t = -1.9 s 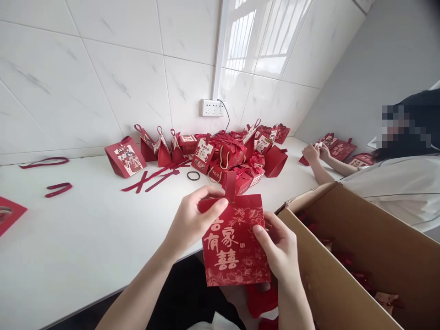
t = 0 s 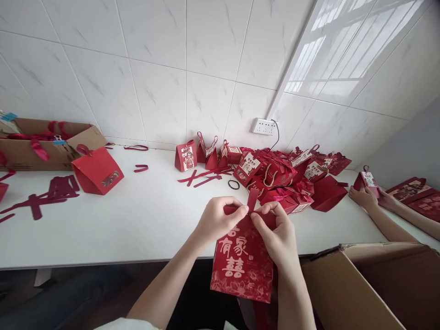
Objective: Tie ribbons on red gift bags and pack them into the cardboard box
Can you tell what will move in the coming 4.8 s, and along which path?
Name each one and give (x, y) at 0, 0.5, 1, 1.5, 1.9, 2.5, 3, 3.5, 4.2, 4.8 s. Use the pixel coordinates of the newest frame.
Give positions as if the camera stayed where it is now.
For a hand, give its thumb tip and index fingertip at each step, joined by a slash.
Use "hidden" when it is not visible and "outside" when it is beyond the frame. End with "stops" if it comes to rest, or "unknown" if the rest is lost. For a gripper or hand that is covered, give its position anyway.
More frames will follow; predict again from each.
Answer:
red floral gift bag with calligraphy: (243, 257) (229, 251) (214, 249) (213, 259) (216, 278) (239, 289) (221, 327) outside (167, 321) outside
left hand: (247, 205)/(246, 215) (233, 192)/(228, 200) (215, 195)/(213, 204) (214, 200)/(211, 209) (217, 211)/(214, 221) (238, 234)/(234, 234) (202, 262)/(204, 268) (170, 321)/(174, 324) outside unknown
right hand: (253, 212)/(263, 216) (236, 208)/(242, 207) (219, 209)/(224, 203) (219, 214)/(222, 209) (223, 227)/(224, 218) (247, 231)/(251, 221) (217, 259)/(226, 247) (179, 290)/(186, 285) (218, 326)/(218, 327) outside/(282, 325)

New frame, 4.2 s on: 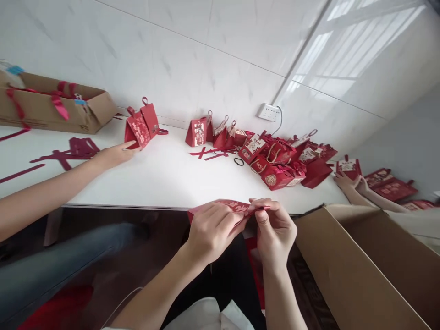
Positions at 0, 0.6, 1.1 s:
red floral gift bag with calligraphy: (220, 214) (299, 294) (286, 299)
left hand: (248, 220)/(247, 222) (315, 329)/(288, 256) (271, 254)/(270, 254)
right hand: (259, 208)/(258, 211) (299, 220)/(293, 218) (292, 220)/(292, 226)

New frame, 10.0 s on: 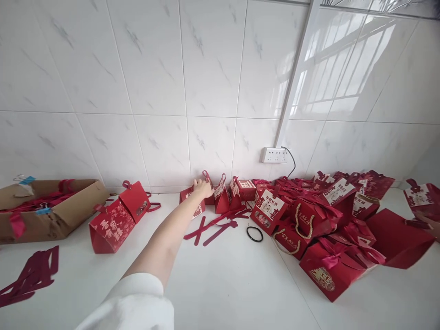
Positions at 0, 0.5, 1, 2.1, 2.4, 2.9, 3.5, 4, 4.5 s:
red gift bag with cartoon wedding couple: (208, 193) (214, 164) (263, 289) (268, 297) (269, 295) (269, 298) (272, 296) stops
left hand: (214, 189)/(210, 184) (206, 154)/(210, 154) (249, 264)/(248, 255) (264, 266)/(264, 272) (264, 265)/(264, 274) (266, 270)/(265, 271) stops

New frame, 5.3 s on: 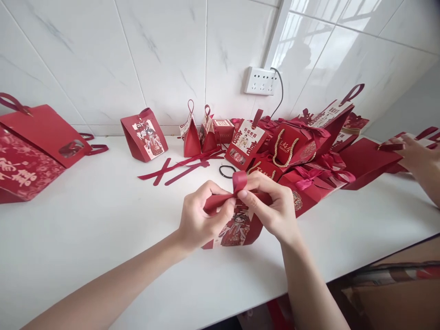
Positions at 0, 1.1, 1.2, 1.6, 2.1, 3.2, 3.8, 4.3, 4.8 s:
red gift bag with cartoon wedding couple: (234, 223) (234, 222) (234, 222) (234, 223) (235, 215) (231, 217) (272, 259) outside outside
left hand: (232, 199)/(227, 205) (231, 201)/(228, 207) (232, 201)/(228, 206) (235, 201)/(231, 202) (234, 201)/(232, 195) (240, 194)/(237, 196) (271, 257)/(284, 244) (279, 261)/(276, 262) (289, 275)/(287, 292)
right hand: (239, 192)/(240, 200) (239, 201)/(237, 200) (241, 201)/(235, 195) (243, 199)/(235, 197) (242, 192)/(242, 175) (239, 183)/(243, 184) (278, 249)/(282, 225) (296, 258)/(289, 257) (303, 274)/(292, 276)

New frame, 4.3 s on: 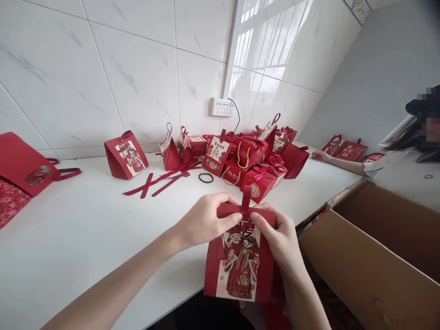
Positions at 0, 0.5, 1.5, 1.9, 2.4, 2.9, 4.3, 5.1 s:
red gift bag with cartoon wedding couple: (240, 255) (248, 266) (246, 286) (255, 296) outside outside hidden hidden
left hand: (241, 214)/(240, 217) (244, 216)/(245, 224) (232, 198)/(229, 204) (241, 201)/(246, 201) (272, 271)/(294, 303) outside/(255, 298) unknown
right hand: (249, 211)/(249, 216) (251, 215)/(250, 223) (239, 226)/(241, 240) (262, 238)/(259, 241) (348, 263)/(318, 246) (395, 278)/(330, 246) unknown

